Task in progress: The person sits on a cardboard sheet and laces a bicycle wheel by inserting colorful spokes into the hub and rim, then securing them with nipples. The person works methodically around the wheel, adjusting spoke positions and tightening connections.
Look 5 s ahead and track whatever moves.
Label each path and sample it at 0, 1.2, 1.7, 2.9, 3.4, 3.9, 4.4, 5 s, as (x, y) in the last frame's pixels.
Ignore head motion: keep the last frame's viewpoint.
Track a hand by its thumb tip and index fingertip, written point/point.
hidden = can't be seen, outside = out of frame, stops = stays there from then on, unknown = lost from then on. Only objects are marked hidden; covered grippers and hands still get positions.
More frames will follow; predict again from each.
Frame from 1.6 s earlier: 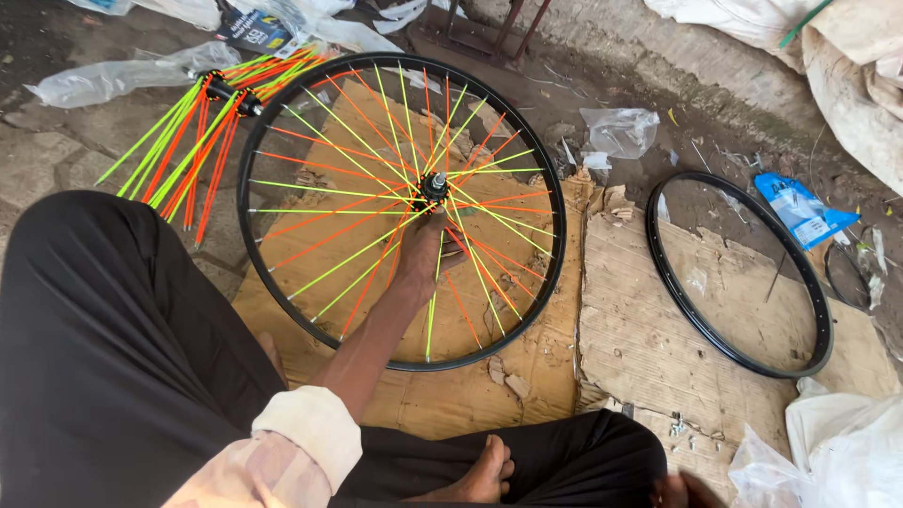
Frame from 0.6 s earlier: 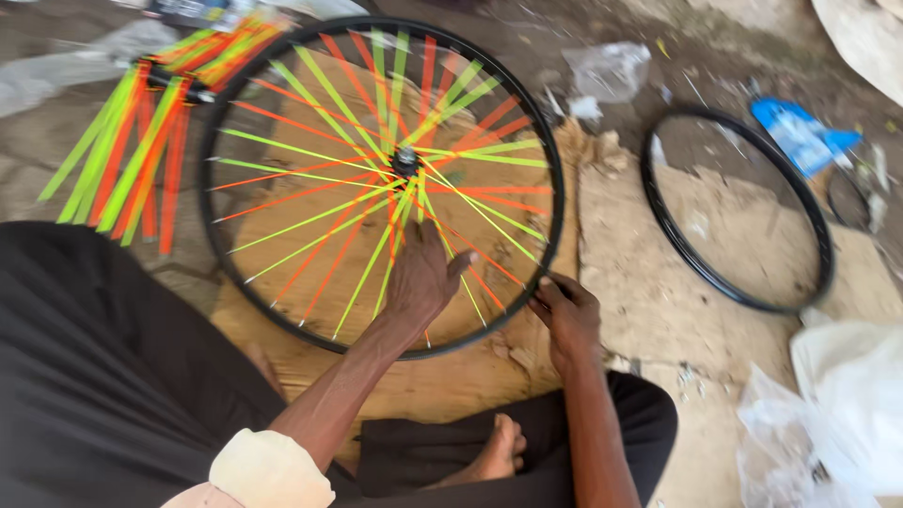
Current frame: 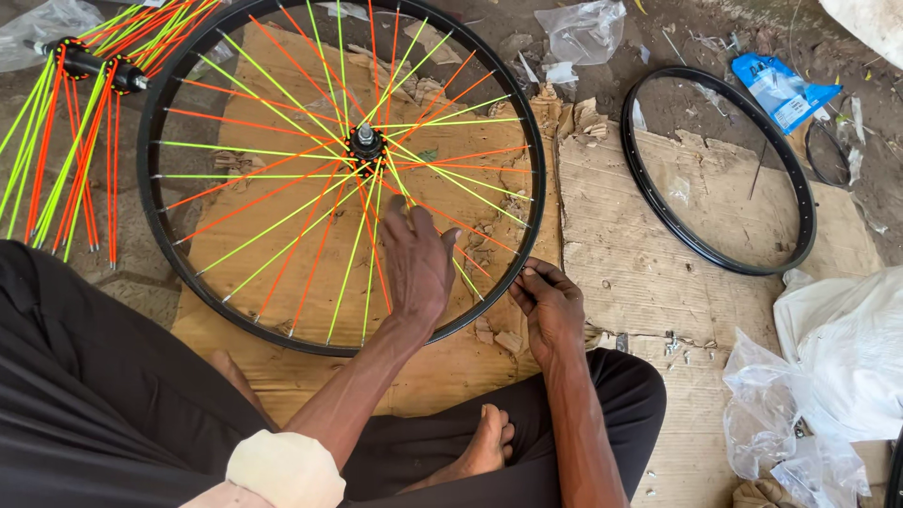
left hand: (458, 233)/(430, 220) (495, 257)/(496, 246) (498, 261)/(495, 247) (502, 257)/(512, 230) (508, 253)/(512, 231) (509, 257)/(517, 225) (504, 253)/(513, 226) (488, 242)/(516, 204)
right hand: (529, 271)/(525, 263) (509, 282)/(518, 280) (510, 282)/(522, 277) (510, 279)/(516, 269) (512, 276)/(516, 268) (512, 275)/(518, 267) (511, 274)/(516, 265) (686, 309)/(690, 296)

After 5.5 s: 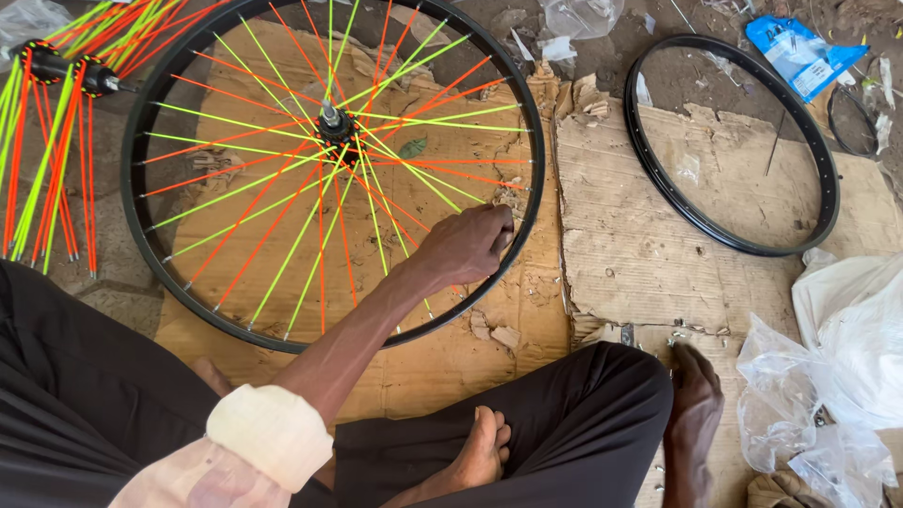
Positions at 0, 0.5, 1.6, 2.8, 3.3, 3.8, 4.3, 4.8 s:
left hand: (502, 237)/(494, 239) (499, 231)/(503, 233) (497, 238)/(507, 222) (506, 242)/(510, 208) (495, 245)/(510, 214) (508, 245)/(515, 208) (507, 259)/(523, 216) (545, 258)/(529, 220)
right hand: (680, 366)/(680, 353) (700, 372)/(701, 363) (511, 261)/(523, 252) (513, 259)/(514, 252) (512, 261)/(518, 255) (510, 263)/(515, 256) (513, 274)/(517, 270) (537, 256)/(540, 240)

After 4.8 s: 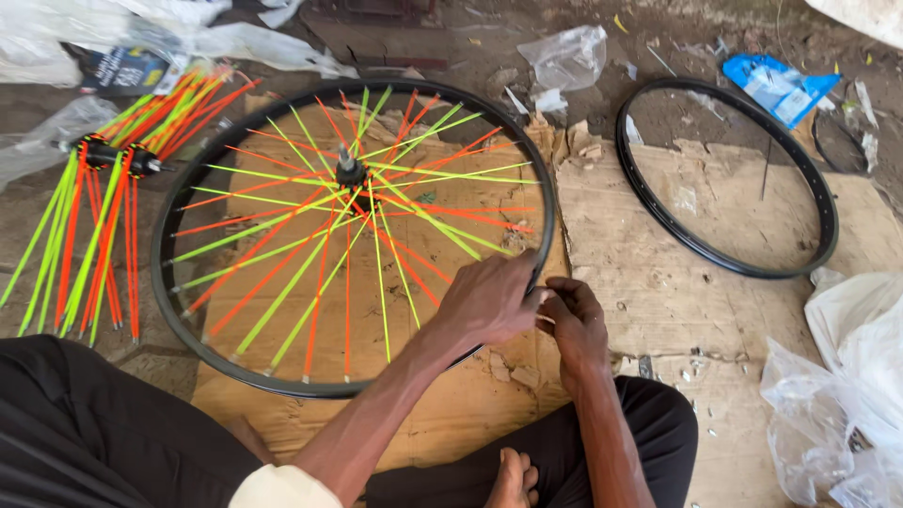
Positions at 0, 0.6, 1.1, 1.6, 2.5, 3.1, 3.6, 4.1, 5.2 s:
laced bicycle wheel with neon spokes: (354, 219) (438, 144) (426, 198) (429, 172) (432, 195) outside hidden hidden hidden
bare black bicycle rim: (727, 178) (727, 178) (727, 178) (727, 178) (727, 178) (727, 178) (727, 178) (727, 178) (632, 45)
left hand: (554, 298)/(535, 263) (220, 185)/(248, 188) (247, 238)/(288, 229) (278, 218)/(255, 199) (297, 243)/(276, 229) (375, 258)/(383, 241) (372, 266)/(380, 260) (354, 273)/(362, 262) (311, 225)/(310, 222)
right hand: (547, 295)/(548, 280) (628, 299)/(563, 279) (551, 291)/(538, 289) (551, 288)/(562, 272) (558, 261)/(558, 276) outside unknown

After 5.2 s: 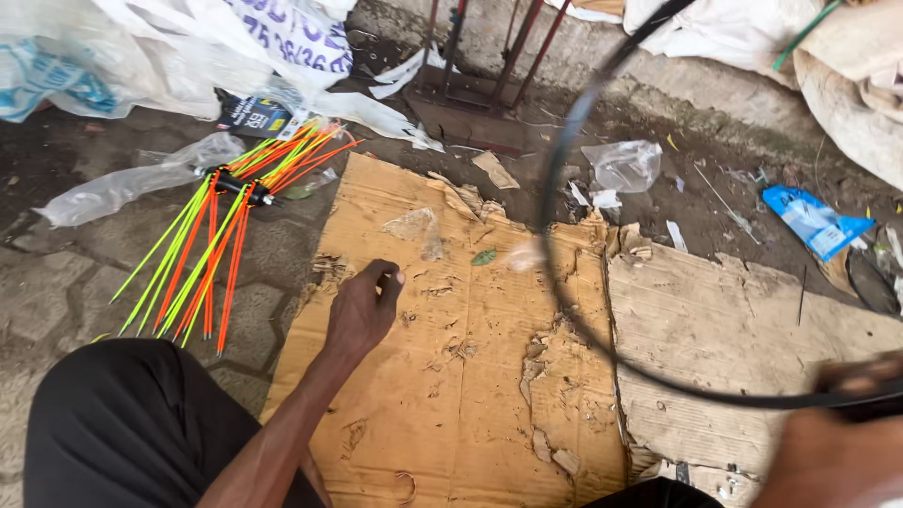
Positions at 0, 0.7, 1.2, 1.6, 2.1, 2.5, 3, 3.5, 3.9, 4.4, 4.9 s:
bare black bicycle rim: (748, 183) (599, 146) (580, 158) (619, 219) (510, 293) (492, 287) stops
hub with loose orange and yellow spokes: (238, 188) (238, 188) (238, 188) (238, 188) (214, 176) (232, 171) (225, 123) outside (511, 191) (567, 225) (494, 240)
left hand: (396, 278)/(392, 274) (464, 339)/(475, 308) (459, 317)/(479, 286) (402, 278)/(410, 256) (278, 205)/(229, 171) (252, 212)/(179, 178) (218, 176)/(181, 147) outside (444, 140)/(452, 120) (487, 187)/(524, 172) (437, 256)/(451, 238)
right hand: outside/(874, 328) (610, 244)/(577, 248) (593, 262)/(556, 274) (694, 342)/(647, 337) (535, 394)/(521, 399) (468, 431)/(458, 431) (475, 431)/(466, 429) (472, 427)/(466, 421) (523, 340)/(572, 260) (508, 322)/(495, 280) (504, 382)/(500, 379)

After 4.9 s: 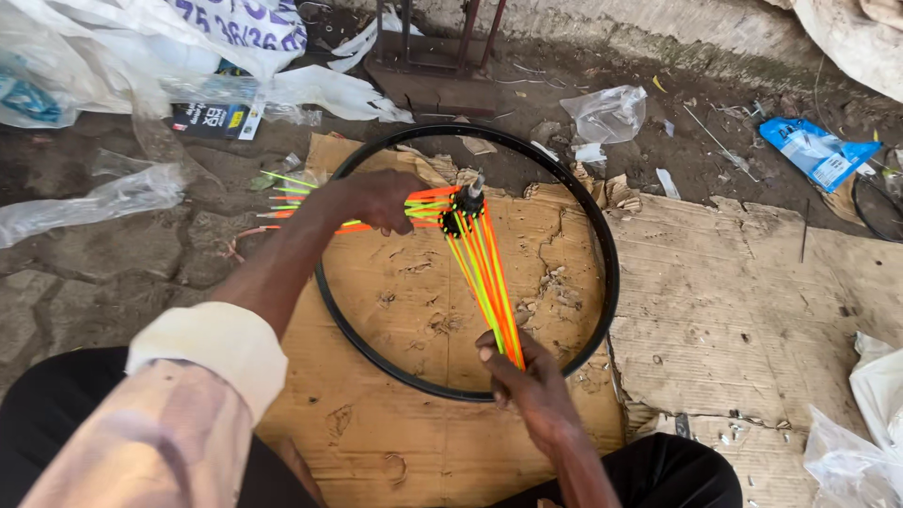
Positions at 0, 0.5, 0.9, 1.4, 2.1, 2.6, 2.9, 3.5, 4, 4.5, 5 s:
hub with loose orange and yellow spokes: (461, 209) (459, 224) (455, 225) (459, 224) (459, 224) (449, 229) (458, 224) stops
left hand: (406, 232)/(422, 211) (423, 237)/(422, 203) (467, 276)/(465, 273) (427, 260)/(420, 249) (474, 245)/(478, 255) (477, 248)/(471, 249) (469, 246)/(460, 255) (467, 244)/(458, 243) (464, 252)/(455, 247) (462, 244)/(455, 254) (460, 237)/(454, 246)
right hand: (482, 356)/(480, 353) (480, 354)/(474, 350) (491, 345)/(478, 330) (490, 338)/(478, 329) (567, 326)/(550, 317) (491, 332)/(493, 311) (507, 322)/(501, 308) (491, 326)/(487, 315) (482, 326)/(486, 325) (493, 311)/(493, 324) (484, 315)/(486, 324)

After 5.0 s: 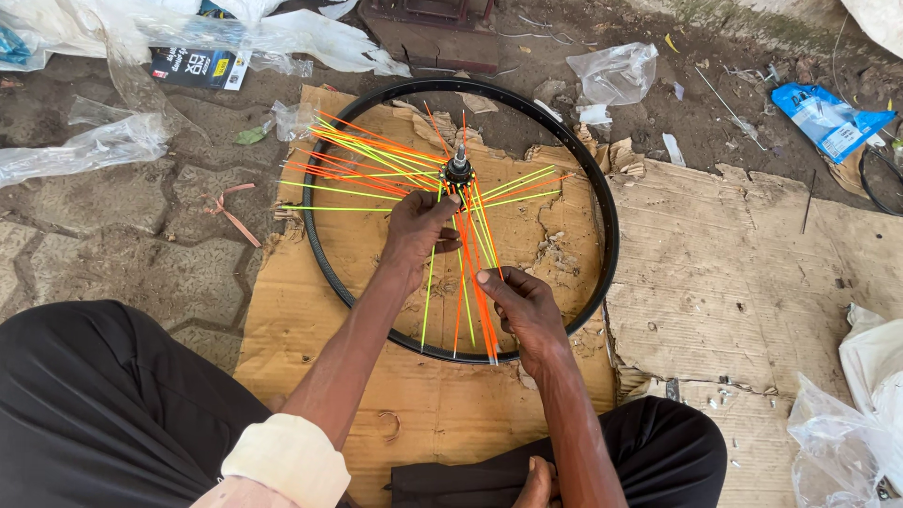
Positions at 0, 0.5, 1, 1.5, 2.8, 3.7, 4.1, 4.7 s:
bare black bicycle rim: (461, 220) (461, 220) (461, 220) (461, 220) (461, 220) (433, 237) (430, 226) (424, 221)
left hand: (456, 199)/(449, 208) (450, 203)/(446, 203) (475, 213)/(449, 201) (432, 209)/(429, 199) (473, 222)/(468, 240) (503, 237)/(478, 261) (508, 243)/(500, 253) (518, 245)/(510, 251)
right hand: (479, 279)/(480, 288) (484, 275)/(480, 289) (464, 294)/(469, 287) (474, 293)/(472, 286) (555, 272)/(576, 236) (579, 320)/(603, 280) (600, 296)/(619, 271) (696, 296)/(614, 269)

